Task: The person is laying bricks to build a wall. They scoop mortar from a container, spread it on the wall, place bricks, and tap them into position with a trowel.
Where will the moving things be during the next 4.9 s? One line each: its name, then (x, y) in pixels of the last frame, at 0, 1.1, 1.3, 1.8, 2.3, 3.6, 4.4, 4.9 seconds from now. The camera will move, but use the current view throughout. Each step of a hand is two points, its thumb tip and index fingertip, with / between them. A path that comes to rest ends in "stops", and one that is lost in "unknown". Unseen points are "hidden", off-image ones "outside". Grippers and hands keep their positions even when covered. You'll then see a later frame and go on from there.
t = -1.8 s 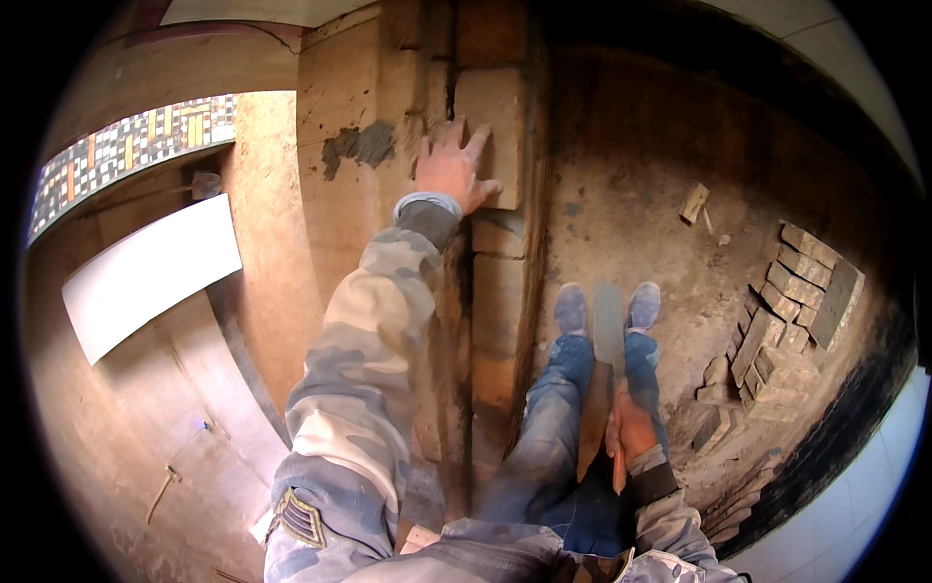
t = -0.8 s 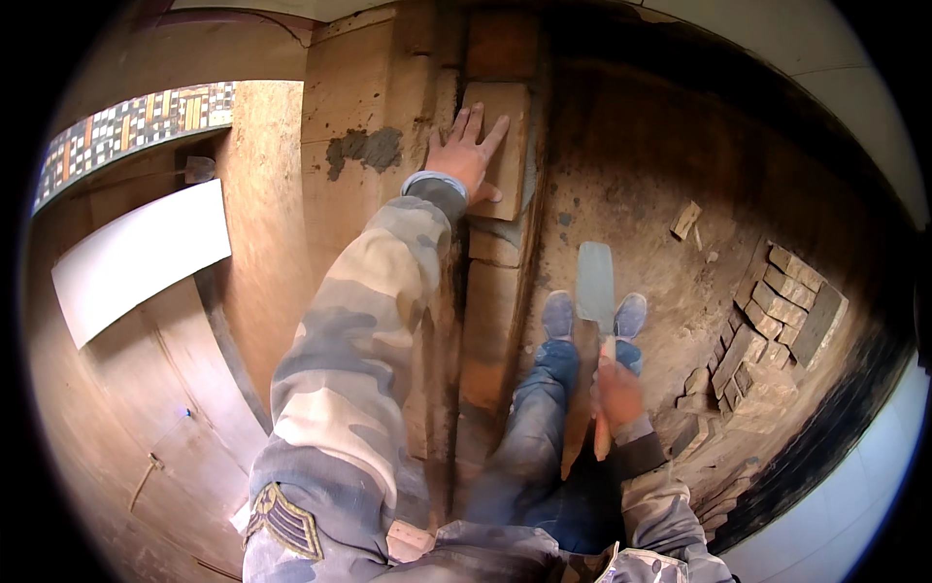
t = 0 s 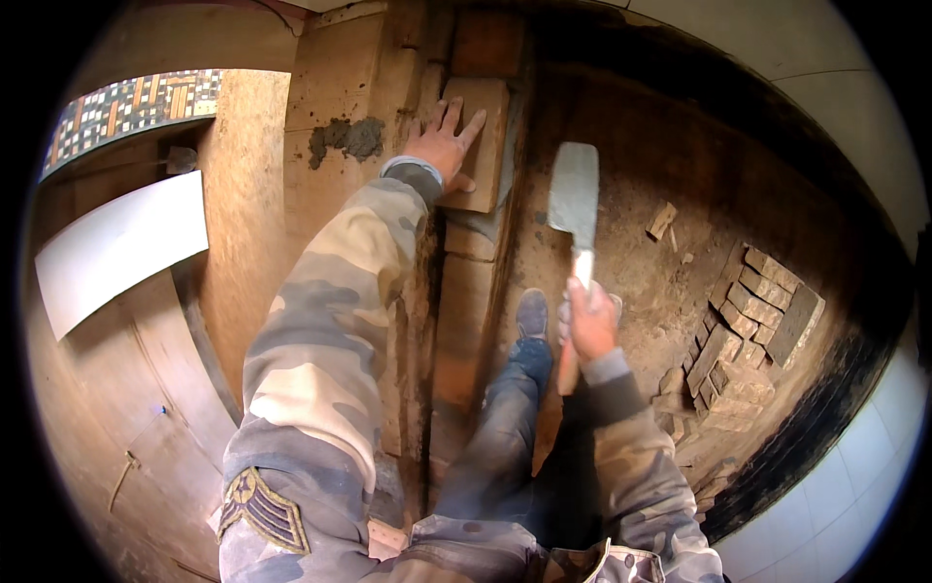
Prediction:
steel brick trowel with wooden handle: (577, 213) (529, 126) (536, 108) (487, 297) (580, 133) (573, 80) (538, 214) (515, 292)
right hand: (572, 279)/(568, 295) (512, 162)/(507, 175) (527, 156)/(523, 174) (494, 365)/(503, 366) (589, 181)/(574, 208) (591, 132)/(601, 117) (566, 285)/(574, 266) (545, 365)/(541, 356)

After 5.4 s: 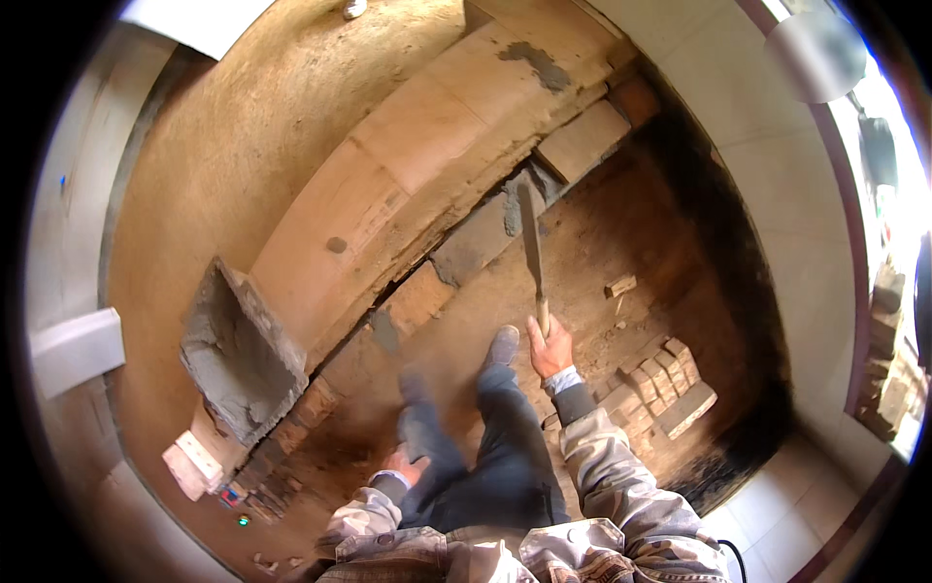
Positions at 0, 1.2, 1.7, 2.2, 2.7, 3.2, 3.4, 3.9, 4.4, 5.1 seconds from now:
steel brick trowel with wooden handle: (533, 251) (267, 364) (283, 375) (264, 400) (345, 418) (502, 276) (533, 234) (527, 227) (483, 251) (551, 221)
left hand: (429, 460)/(405, 443) (376, 474)/(377, 469) (373, 472)/(371, 467) (368, 477)/(364, 471) (387, 474)/(374, 461) (413, 452)/(391, 425) (406, 448)/(391, 426) (395, 442)/(384, 426) stops
right hand: (529, 320)/(538, 329) (278, 360)/(278, 351) (281, 373)/(296, 361) (266, 392)/(288, 391) (386, 465)/(404, 468) (497, 333)/(493, 348) (511, 281)/(503, 294) (498, 271)/(491, 279) (450, 296)/(452, 294) (558, 268)/(570, 284)

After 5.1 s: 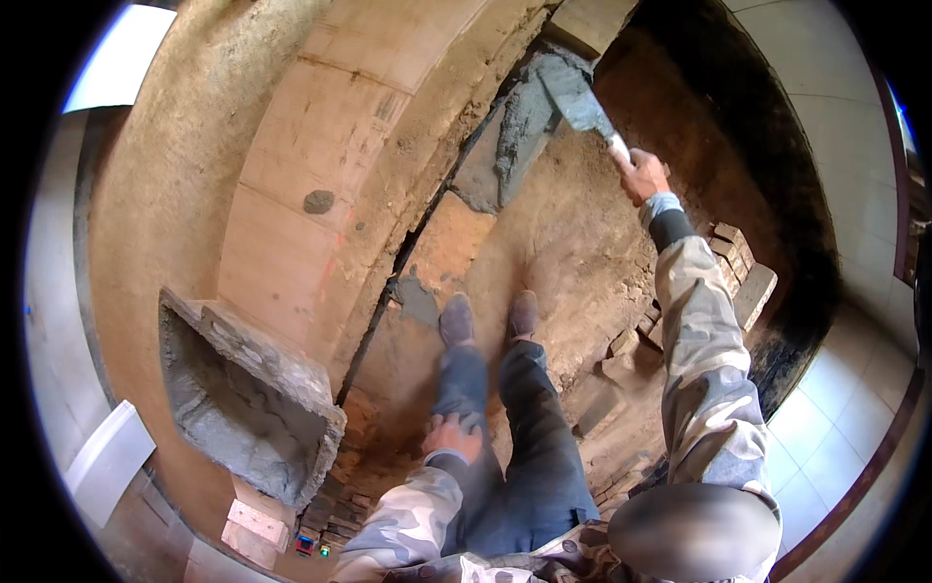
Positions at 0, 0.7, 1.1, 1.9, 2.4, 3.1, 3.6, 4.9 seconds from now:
steel brick trowel with wooden handle: (582, 106) (603, 65) (634, 86) (519, 229) (325, 299) (298, 433) (351, 447) (556, 194)
right hand: (610, 158)/(625, 176) (662, 102)/(671, 99) (651, 153)/(657, 167) (533, 278)/(527, 295) (427, 333)/(448, 331) (308, 424)/(314, 402) (398, 456)/(426, 439) (607, 258)/(616, 261)

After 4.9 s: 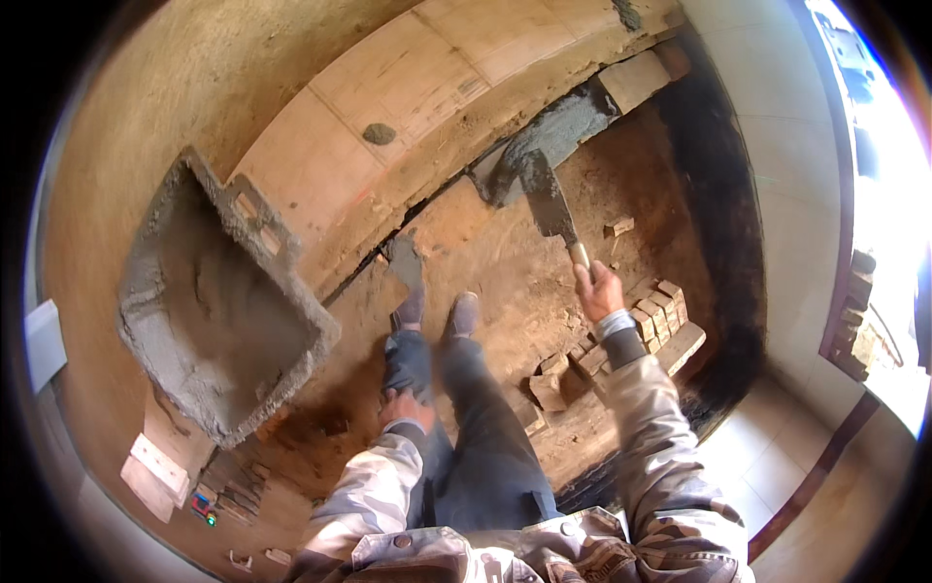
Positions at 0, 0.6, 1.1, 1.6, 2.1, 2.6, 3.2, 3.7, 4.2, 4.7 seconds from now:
steel brick trowel with wooden handle: (549, 204) (618, 129) (624, 170) (563, 361) (579, 451) (589, 461) (642, 411) (664, 351) (688, 321) (661, 244)
tan clay brick: (594, 359) (594, 359) (594, 359) (594, 359) (607, 355) (590, 323) (565, 355) (526, 346) (567, 298) (560, 247)
left hand: (428, 403)/(409, 390) (425, 398)/(408, 388) (413, 398)/(395, 383) (430, 369)/(412, 350) (630, 380)/(646, 352) (640, 356)/(628, 333) (667, 340)/(665, 353) (604, 348)/(598, 341) (690, 320)/(663, 251) (645, 272)/(618, 204)
right hand: (579, 267)/(584, 273) (644, 178)/(652, 182) (601, 226)/(584, 243) (554, 415)/(541, 426) (562, 478)/(556, 483) (573, 486)/(566, 492) (625, 449)/(612, 457) (647, 403)/(635, 411) (679, 422)/(700, 396) (670, 318)/(650, 350)

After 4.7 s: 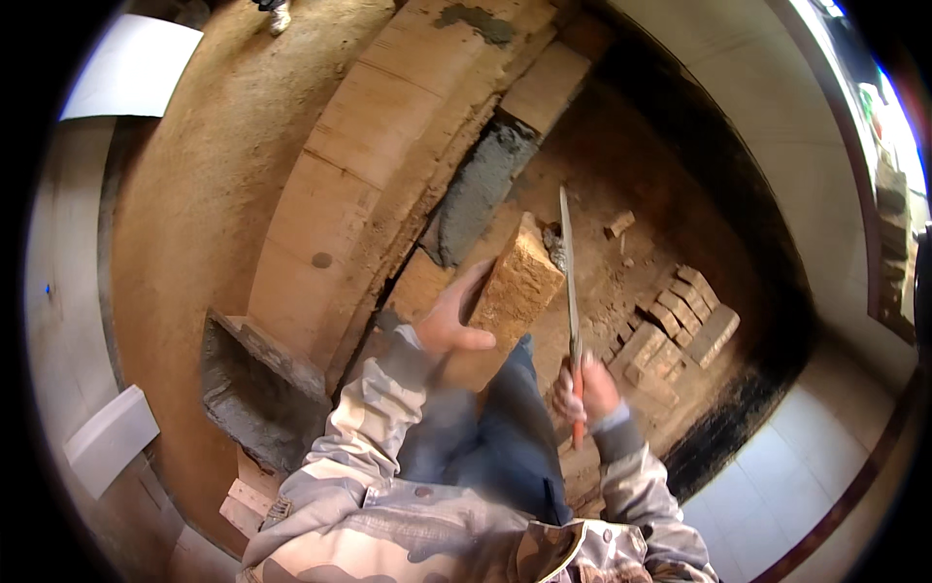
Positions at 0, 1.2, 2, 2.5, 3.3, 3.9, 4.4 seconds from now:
steel brick trowel with wooden handle: (569, 277) (579, 341) (552, 306) (487, 245) (541, 186) (491, 235) (493, 164)
tan clay brick: (514, 284) (458, 183) (465, 172) (452, 175) (470, 173) (481, 164) (491, 169)
left hand: (492, 341)/(499, 260) (502, 191)/(500, 155) (481, 182)/(476, 151) (466, 224)/(481, 181) (468, 219)/(482, 181) (448, 218)/(437, 237) (469, 210)/(456, 230)
right hand: (590, 351)/(570, 386) (594, 389)/(585, 410) (559, 347)/(548, 367) (479, 278)/(463, 295) (518, 239)/(513, 252) (475, 307)/(480, 307) (493, 230)/(490, 243)

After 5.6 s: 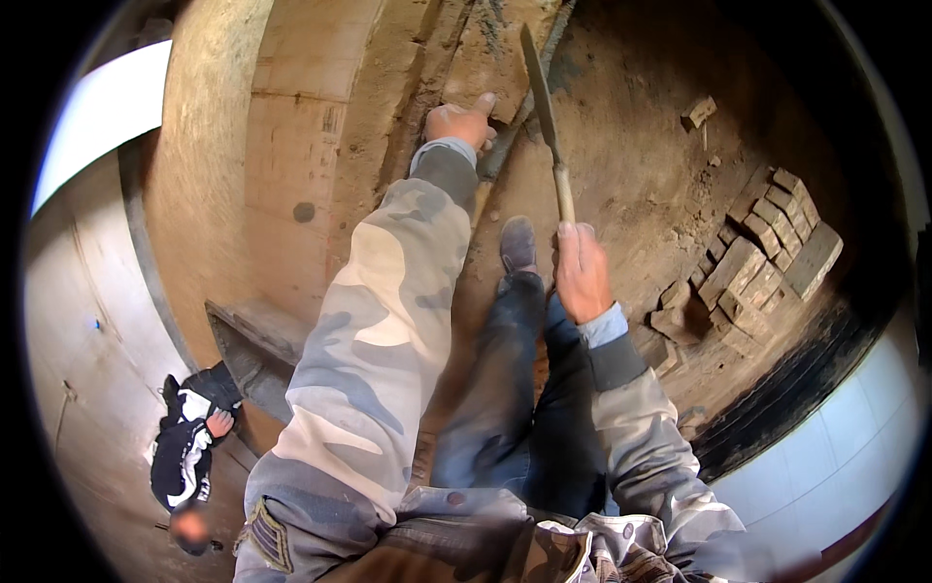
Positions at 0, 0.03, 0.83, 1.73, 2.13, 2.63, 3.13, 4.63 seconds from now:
steel brick trowel with wooden handle: (545, 109) (550, 116) (563, 245) (590, 149) (552, 13) outside (524, 148) (558, 103)
tan clay brick: (498, 55) (502, 56) (517, 40) (511, 39) (512, 38) (517, 38) (512, 46) (512, 46)
left hand: (492, 98)/(484, 126) (490, 97)/(482, 125) (489, 69)/(486, 111) (505, 116)/(495, 42) (503, 121)/(495, 45) (508, 117)/(500, 44) (518, 272)/(492, 231) (508, 366)/(492, 353)
right hand: (565, 227)/(560, 245) (565, 237)/(560, 254) (562, 340)/(551, 354) (593, 255)/(592, 268) (567, 113)/(571, 135) (624, 58)/(625, 83) (574, 255)/(579, 268) (549, 161)/(537, 179)

